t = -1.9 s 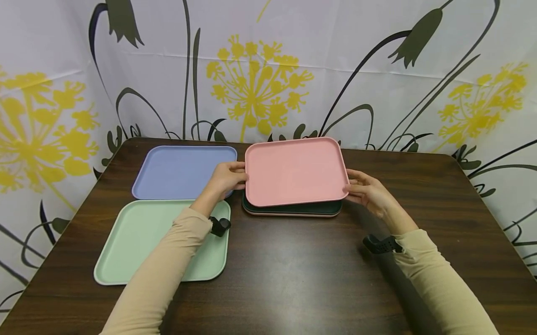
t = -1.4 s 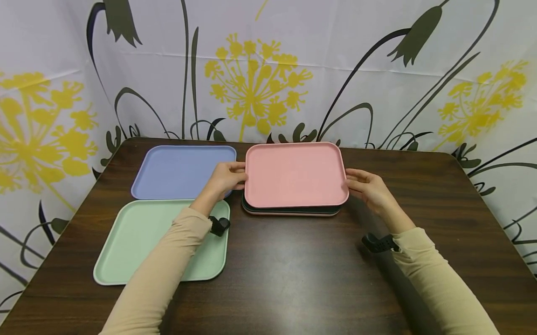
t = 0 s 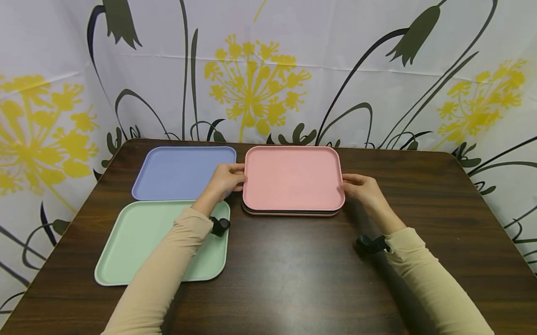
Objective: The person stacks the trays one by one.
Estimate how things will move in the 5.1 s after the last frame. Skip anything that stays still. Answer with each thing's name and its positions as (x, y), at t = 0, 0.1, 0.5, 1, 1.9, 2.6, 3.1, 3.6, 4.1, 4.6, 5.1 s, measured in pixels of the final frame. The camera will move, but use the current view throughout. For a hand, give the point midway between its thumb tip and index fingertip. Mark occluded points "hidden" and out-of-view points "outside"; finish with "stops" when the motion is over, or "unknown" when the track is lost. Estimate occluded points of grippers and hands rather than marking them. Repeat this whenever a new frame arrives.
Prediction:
left hand: (237, 171) (237, 171) (237, 171) (237, 173) (237, 175) (236, 173) (236, 173) (228, 166) (196, 155) (152, 160) (131, 167)

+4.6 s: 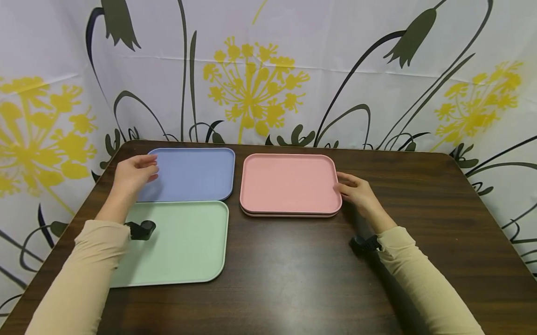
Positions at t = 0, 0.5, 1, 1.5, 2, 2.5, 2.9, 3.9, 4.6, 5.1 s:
left hand: (151, 162) (130, 169) (125, 175) (123, 183) (126, 187) (128, 187) (129, 186) (127, 186) (127, 182) (128, 180)

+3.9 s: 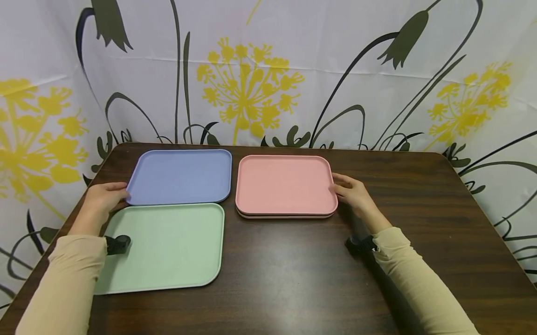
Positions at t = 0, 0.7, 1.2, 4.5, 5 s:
blue tray: (180, 177) (180, 175) (179, 175) (181, 163) (188, 162)
left hand: (120, 190) (120, 185) (121, 183) (126, 174) (132, 173)

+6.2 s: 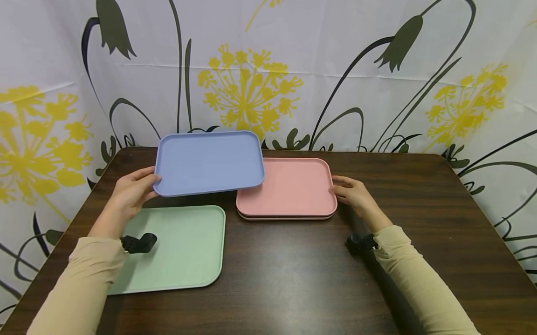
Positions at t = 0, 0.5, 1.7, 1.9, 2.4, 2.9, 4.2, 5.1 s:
blue tray: (209, 164) (218, 165) (251, 172) (256, 174) (264, 177) (270, 176) (282, 178) (285, 180)
left hand: (156, 172) (163, 172) (193, 175) (199, 177) (207, 179) (213, 178) (225, 180) (228, 183)
right hand: (319, 183) (323, 180) (316, 173) (313, 174) (308, 176) (308, 177) (318, 177) (320, 181)

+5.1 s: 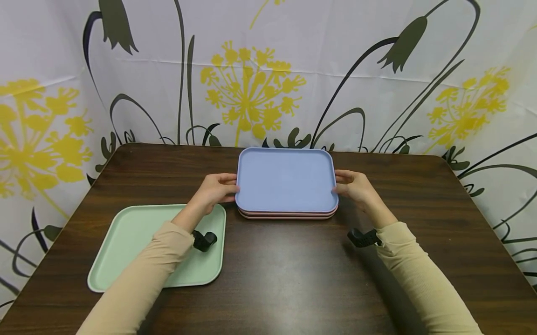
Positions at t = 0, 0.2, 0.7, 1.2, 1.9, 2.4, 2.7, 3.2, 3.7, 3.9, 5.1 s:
left hand: (229, 182) (230, 182) (231, 182) (231, 183) (232, 183) (231, 182) (231, 183) (231, 183) (231, 184) (231, 183) (184, 172)

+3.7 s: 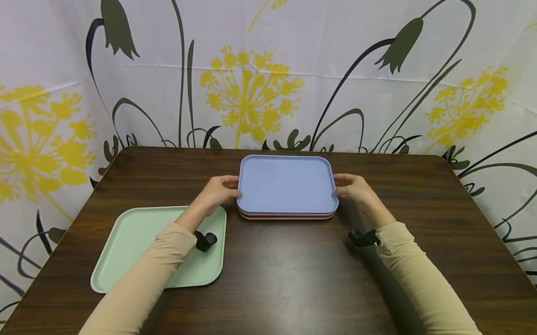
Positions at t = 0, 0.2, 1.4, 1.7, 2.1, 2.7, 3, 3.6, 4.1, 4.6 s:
left hand: (232, 185) (232, 185) (185, 174) (174, 173) (160, 175) (138, 180) (131, 186) (122, 197) (125, 205) (124, 212)

